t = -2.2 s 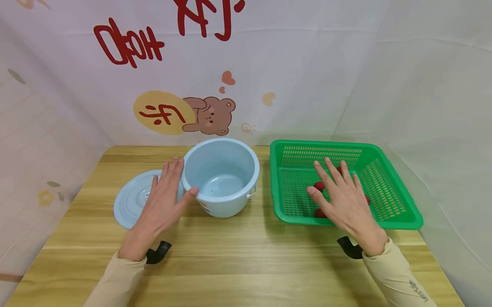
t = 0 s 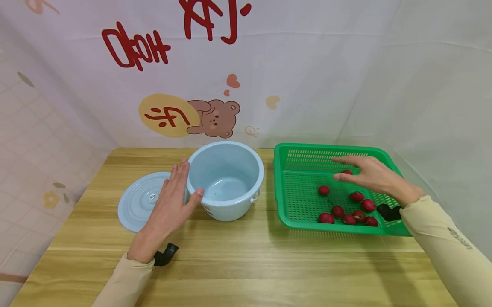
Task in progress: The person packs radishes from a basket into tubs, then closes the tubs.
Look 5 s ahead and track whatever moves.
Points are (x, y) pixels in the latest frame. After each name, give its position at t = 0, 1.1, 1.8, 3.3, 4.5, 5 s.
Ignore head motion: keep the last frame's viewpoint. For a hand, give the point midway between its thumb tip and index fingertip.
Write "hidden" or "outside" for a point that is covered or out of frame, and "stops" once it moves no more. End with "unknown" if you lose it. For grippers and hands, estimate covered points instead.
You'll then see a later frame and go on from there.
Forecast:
small red radish: (324, 190) (324, 190) (323, 190) (330, 172) (322, 163) (304, 164)
right hand: (335, 169) (323, 183) (321, 188) (330, 174) (323, 165) (304, 169)

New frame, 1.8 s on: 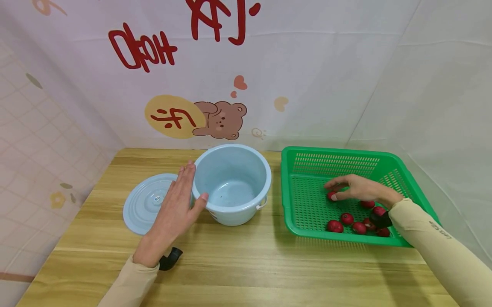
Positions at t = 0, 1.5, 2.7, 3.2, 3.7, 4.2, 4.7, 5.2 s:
small red radish: (332, 196) (341, 178) (334, 171) (315, 173) (290, 173) (260, 176) (244, 183) (239, 187)
right hand: (330, 194) (340, 179) (334, 171) (313, 176) (288, 177) (257, 179) (238, 185) (233, 188)

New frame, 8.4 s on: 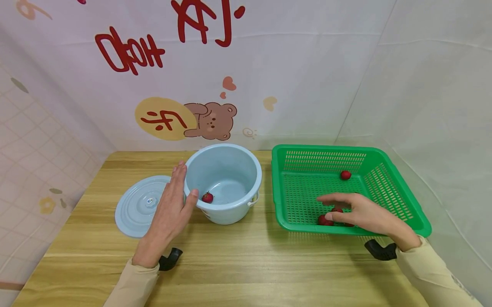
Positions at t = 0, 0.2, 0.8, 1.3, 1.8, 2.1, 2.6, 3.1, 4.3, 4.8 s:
large red radish: (325, 221) (325, 221) (325, 221) (322, 220) (322, 221) (322, 219) (326, 210) (326, 203) (299, 185) (277, 179)
right hand: (325, 208) (322, 212) (320, 217) (320, 220) (321, 222) (322, 218) (326, 211) (329, 204) (305, 187) (283, 181)

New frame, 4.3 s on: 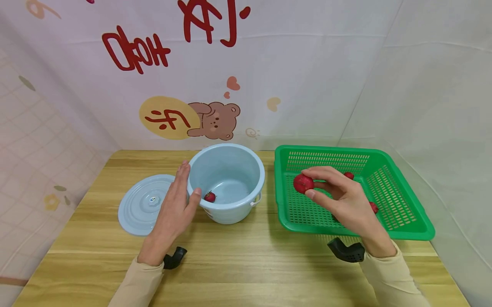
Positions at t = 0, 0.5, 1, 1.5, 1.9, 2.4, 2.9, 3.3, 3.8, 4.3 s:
large red radish: (304, 183) (282, 177) (262, 173) (242, 175) (235, 177) (230, 175) (232, 181) stops
right hand: (308, 187) (287, 180) (265, 176) (242, 178) (233, 179) (228, 178) (227, 181) (233, 187) (271, 184) (313, 171)

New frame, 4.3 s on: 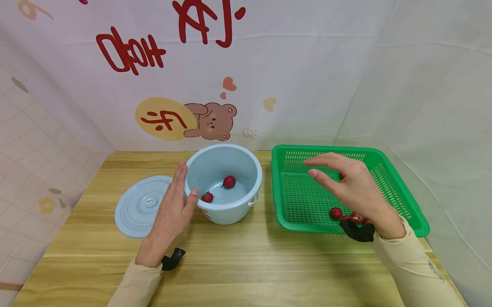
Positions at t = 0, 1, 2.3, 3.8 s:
right hand: (309, 171) (338, 160) (345, 166) (345, 174)

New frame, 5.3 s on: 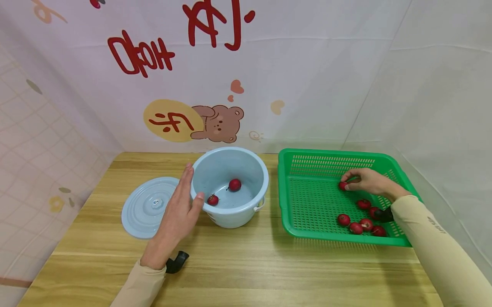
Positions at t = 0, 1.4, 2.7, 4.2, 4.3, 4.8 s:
small red radish: (344, 186) (355, 163) (338, 169) (286, 173) (282, 174) (261, 178)
right hand: (345, 186) (360, 161) (343, 169) (290, 176) (285, 177) (262, 181)

